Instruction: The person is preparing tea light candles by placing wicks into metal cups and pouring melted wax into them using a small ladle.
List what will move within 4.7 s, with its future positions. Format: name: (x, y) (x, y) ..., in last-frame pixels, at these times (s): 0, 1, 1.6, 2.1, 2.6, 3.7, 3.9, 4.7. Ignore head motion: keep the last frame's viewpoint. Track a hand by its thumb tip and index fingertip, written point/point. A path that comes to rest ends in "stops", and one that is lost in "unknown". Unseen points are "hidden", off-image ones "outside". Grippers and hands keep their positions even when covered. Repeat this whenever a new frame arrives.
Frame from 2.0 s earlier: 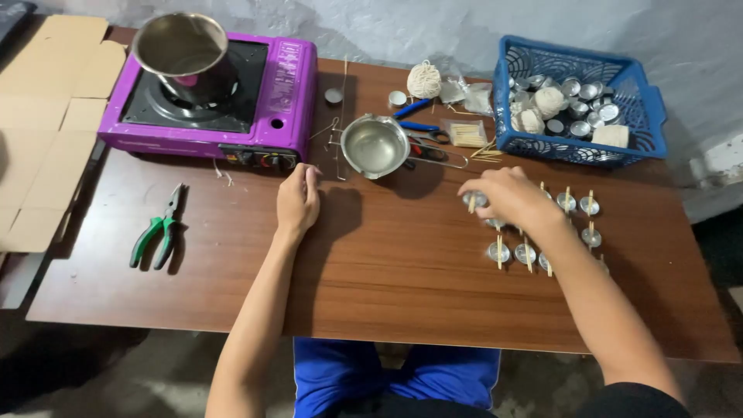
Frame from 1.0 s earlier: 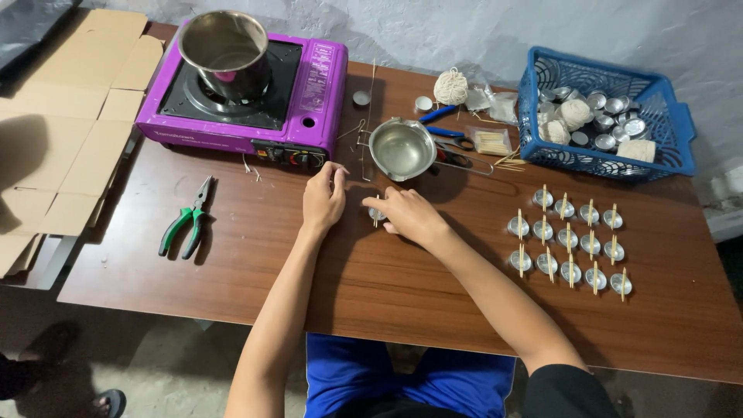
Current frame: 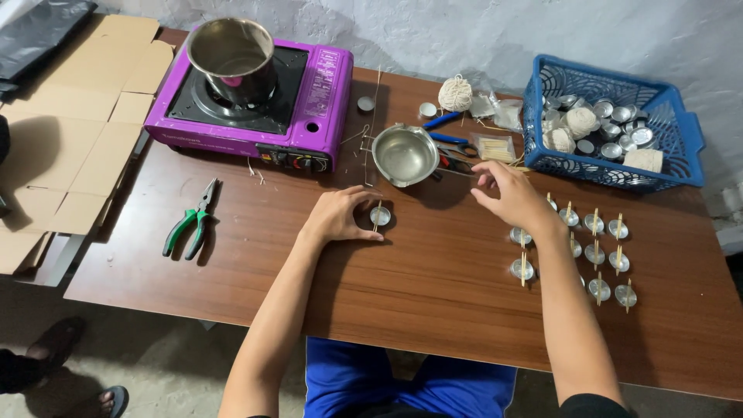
steel wax ladle with wire handle: (405, 156) (404, 156) (404, 158) (419, 170) (421, 180) stops
left hand: (381, 245)/(382, 198) (384, 241)/(380, 198) (381, 243)/(375, 189) (363, 188)/(364, 182) (358, 179)/(361, 185) stops
right hand: (476, 196)/(475, 173) (451, 186)/(456, 169) (435, 189)/(440, 195) (443, 207)/(453, 212) (445, 218)/(454, 224) stops

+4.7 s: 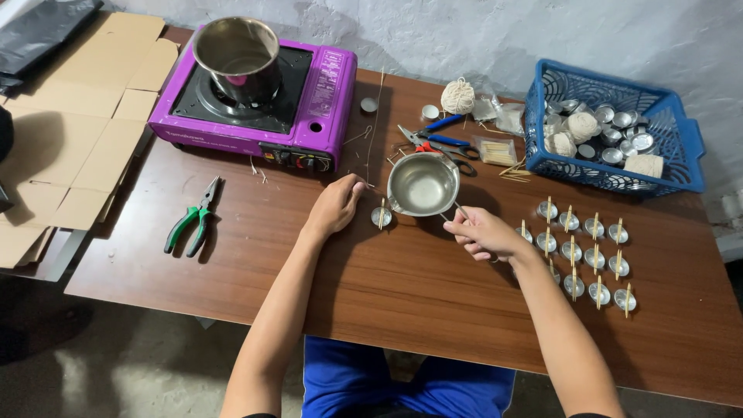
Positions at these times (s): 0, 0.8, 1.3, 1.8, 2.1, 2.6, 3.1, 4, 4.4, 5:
steel wax ladle with wire handle: (423, 185) (423, 185) (426, 182) (411, 162) stops
left hand: (362, 182)/(366, 186) (362, 183)/(366, 186) (361, 182)/(365, 184) (360, 181)/(364, 185) (361, 182)/(363, 188) (364, 206)/(365, 190) (379, 236)/(375, 205) (386, 222)/(380, 199) (387, 224)/(381, 200) (378, 222)/(381, 196)
right hand: (446, 225)/(456, 230) (446, 225)/(456, 230) (446, 219)/(461, 227) (442, 196)/(453, 190) (441, 183)/(445, 167) (552, 194)/(551, 176) (538, 218)/(540, 200) (564, 221)/(563, 202) (541, 251)/(527, 220) (522, 251)/(512, 230)

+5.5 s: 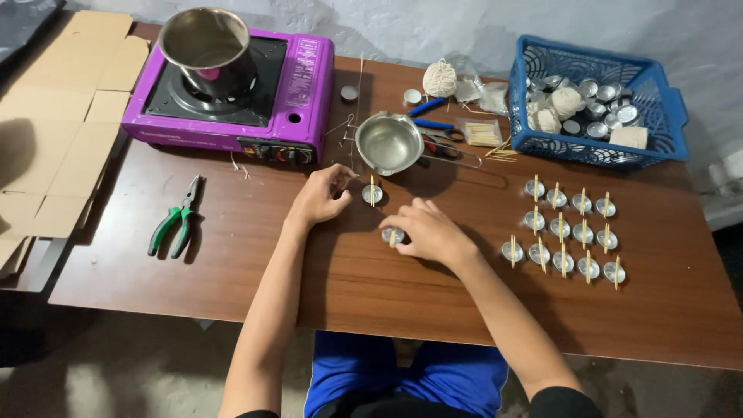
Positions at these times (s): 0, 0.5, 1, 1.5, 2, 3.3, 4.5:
metal tea light cup with wick sticks: (392, 235) (371, 232) (371, 230) (370, 228) stops
steel wax ladle with wire handle: (389, 143) (389, 143) (389, 143) (389, 143) (389, 143) (415, 165) (419, 190)
left hand: (348, 196)/(353, 179) (348, 193)/(352, 177) (350, 192)/(352, 177) (349, 191)/(351, 175) (349, 186)/(350, 169) (356, 236)/(342, 194) (368, 242)/(352, 193)
right hand: (398, 251)/(387, 228) (380, 246)/(367, 225) (379, 244)/(368, 221) (387, 246)/(368, 204) (442, 165)/(451, 132) (440, 194)/(449, 198) (436, 228)/(445, 233)

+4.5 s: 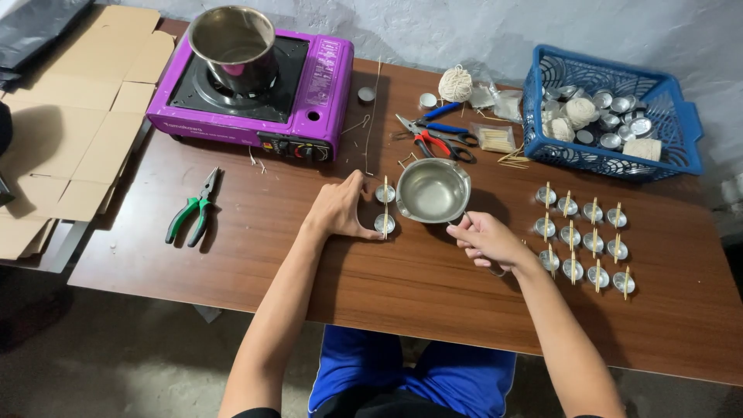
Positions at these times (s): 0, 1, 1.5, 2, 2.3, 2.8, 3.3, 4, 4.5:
steel wax ladle with wire handle: (433, 192) (433, 187) (432, 188) (434, 187) (435, 185) (438, 164) stops
left hand: (380, 241)/(366, 192) (381, 239)/(367, 191) (381, 238)/(366, 191) (380, 242)/(366, 191) (363, 181)/(359, 179) (376, 206)/(371, 179) (382, 209)/(375, 183) (382, 203)/(377, 184) (383, 198)/(376, 179)
right hand: (449, 229)/(457, 235) (449, 227)/(456, 233) (449, 226)/(457, 233) (450, 225)/(458, 232) (452, 218)/(463, 228) (460, 193)/(469, 197) stops

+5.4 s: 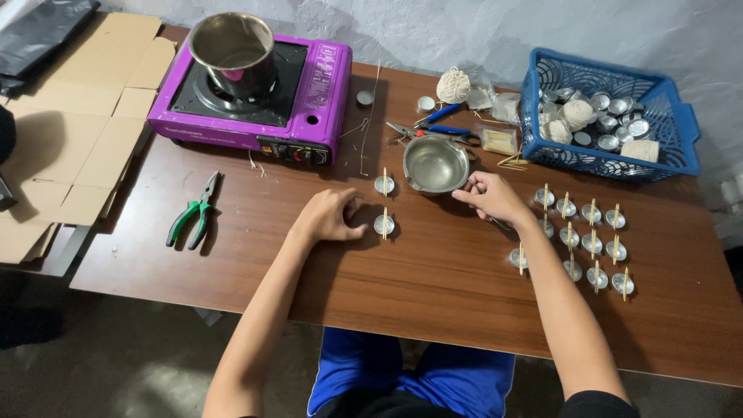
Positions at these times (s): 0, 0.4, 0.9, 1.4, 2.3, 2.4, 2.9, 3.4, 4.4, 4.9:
metal tea light cup with wick sticks: (519, 258) (519, 258) (519, 258) (519, 258) (519, 258) (519, 258) (521, 258) (514, 265) (384, 249) (381, 247)
left hand: (367, 232)/(356, 211) (379, 242)/(373, 213) (378, 238)/(373, 214) (376, 229)/(371, 207) (348, 173)/(350, 178) (351, 164)/(355, 174) (338, 157)/(347, 174) (342, 159)/(351, 171) stops
right hand: (457, 195)/(465, 195) (457, 197)/(464, 196) (456, 197)/(465, 196) (457, 195)/(464, 195) (533, 195)/(538, 181) (555, 211)/(552, 194) (534, 280)/(520, 248) (517, 279)/(509, 260) (390, 265)/(382, 245) (388, 263)/(374, 240)

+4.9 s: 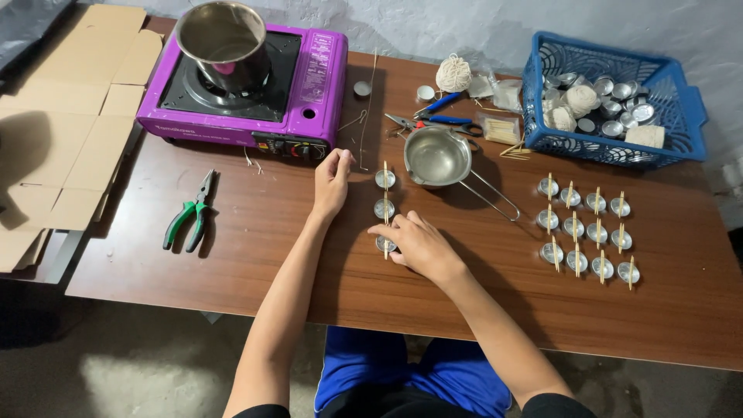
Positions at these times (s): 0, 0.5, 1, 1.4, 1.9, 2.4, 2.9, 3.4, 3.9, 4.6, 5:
steel wax ladle with wire handle: (438, 157) (438, 157) (438, 159) (441, 171) (435, 208) (436, 205) (434, 205) (436, 203) (443, 179) (440, 145) (421, 146)
right hand: (393, 258)/(378, 235) (489, 200)/(513, 165) (466, 193)/(473, 204) (467, 209)/(478, 217) (462, 251)/(471, 259) (462, 251)/(469, 259) (460, 250)/(467, 258) (463, 248)/(470, 256) (469, 221)/(482, 232) (468, 180)/(486, 185) (455, 180)/(474, 180)

